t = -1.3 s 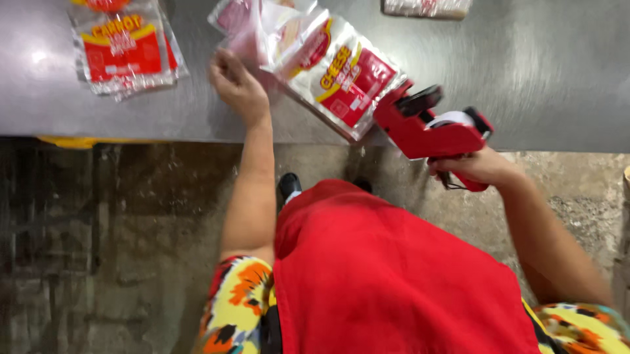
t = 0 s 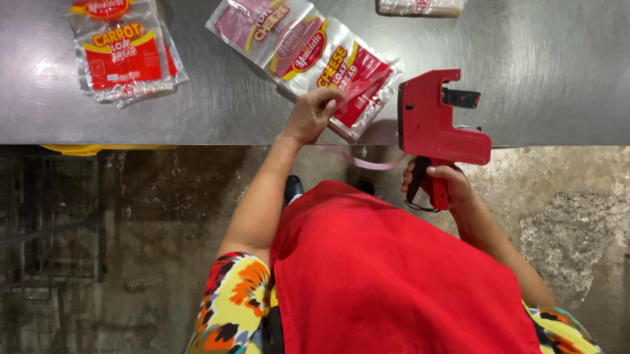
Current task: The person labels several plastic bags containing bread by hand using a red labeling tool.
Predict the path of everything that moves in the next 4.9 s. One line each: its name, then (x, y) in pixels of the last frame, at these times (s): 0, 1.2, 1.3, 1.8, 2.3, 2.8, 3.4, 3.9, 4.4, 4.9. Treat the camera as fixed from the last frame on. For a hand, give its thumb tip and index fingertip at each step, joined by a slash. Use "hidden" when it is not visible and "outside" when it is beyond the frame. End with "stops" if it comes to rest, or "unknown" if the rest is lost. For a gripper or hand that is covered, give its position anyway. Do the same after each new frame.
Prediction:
red labeling gun: (436, 128) (423, 125) (421, 124) (394, 122) (434, 123) (423, 127) (415, 138) (431, 130) (447, 128) (435, 132)
cheese loaf bread bag: (335, 69) (331, 71) (331, 71) (329, 69) (332, 69) (323, 62) (303, 52) (259, 27) stops
cheese loaf bread bag: hidden hidden hidden hidden hidden hidden (340, 84) (340, 84) (332, 76) (332, 70)
left hand: (338, 102)/(344, 92) (342, 111)/(343, 107) (342, 116)/(345, 104) (327, 88)/(326, 76) (351, 124)/(345, 107) (324, 85)/(322, 101) (290, 69)/(288, 73) (351, 131)/(345, 115) (349, 131)/(343, 118) (330, 90)/(326, 82)
right hand: (432, 172)/(413, 167) (423, 168)/(406, 164) (419, 168)/(404, 157) (404, 152)/(404, 127) (431, 168)/(426, 156) (413, 167)/(406, 165) (430, 166)/(427, 144) (424, 174)/(413, 166) (433, 175)/(420, 163) (433, 175)/(413, 172)

